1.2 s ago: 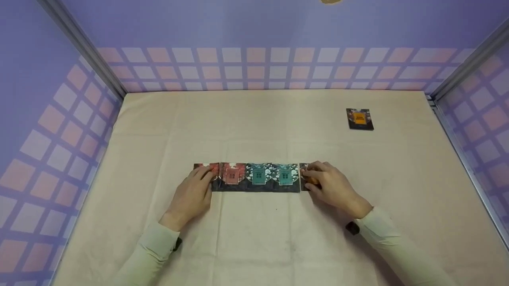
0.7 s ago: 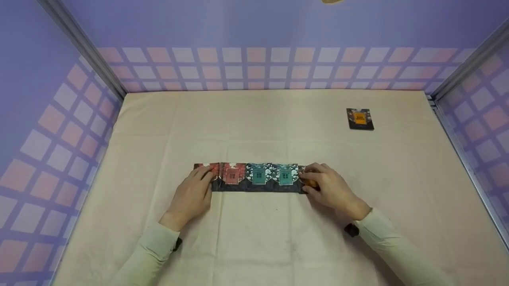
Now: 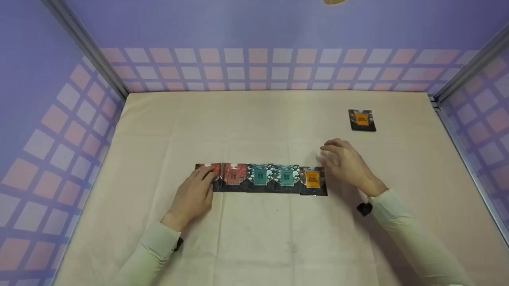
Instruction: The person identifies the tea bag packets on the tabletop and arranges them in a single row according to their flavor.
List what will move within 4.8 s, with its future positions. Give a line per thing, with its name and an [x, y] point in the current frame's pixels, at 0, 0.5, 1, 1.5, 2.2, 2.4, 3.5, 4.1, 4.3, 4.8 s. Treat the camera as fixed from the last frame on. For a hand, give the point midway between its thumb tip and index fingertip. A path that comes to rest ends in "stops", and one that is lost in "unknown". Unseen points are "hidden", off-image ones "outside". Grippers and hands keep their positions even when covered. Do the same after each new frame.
orange and black tea bag packet: [362, 121] [362, 121] [362, 121] [362, 120] [361, 124] [361, 127] [361, 145] [360, 155] [359, 160] [354, 170]
right hand: [318, 152] [334, 131] [343, 121] [355, 117] [353, 122] [353, 125] [351, 143] [349, 154] [348, 159] [343, 169]

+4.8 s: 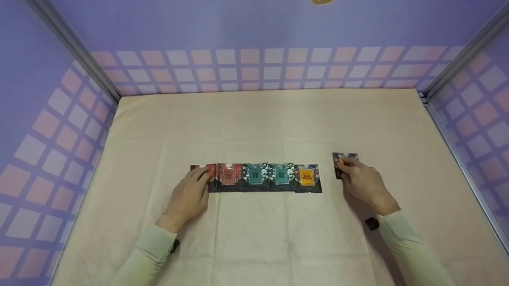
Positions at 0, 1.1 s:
orange and black tea bag packet: [347, 166] [337, 175]
right hand: [337, 165] [326, 174]

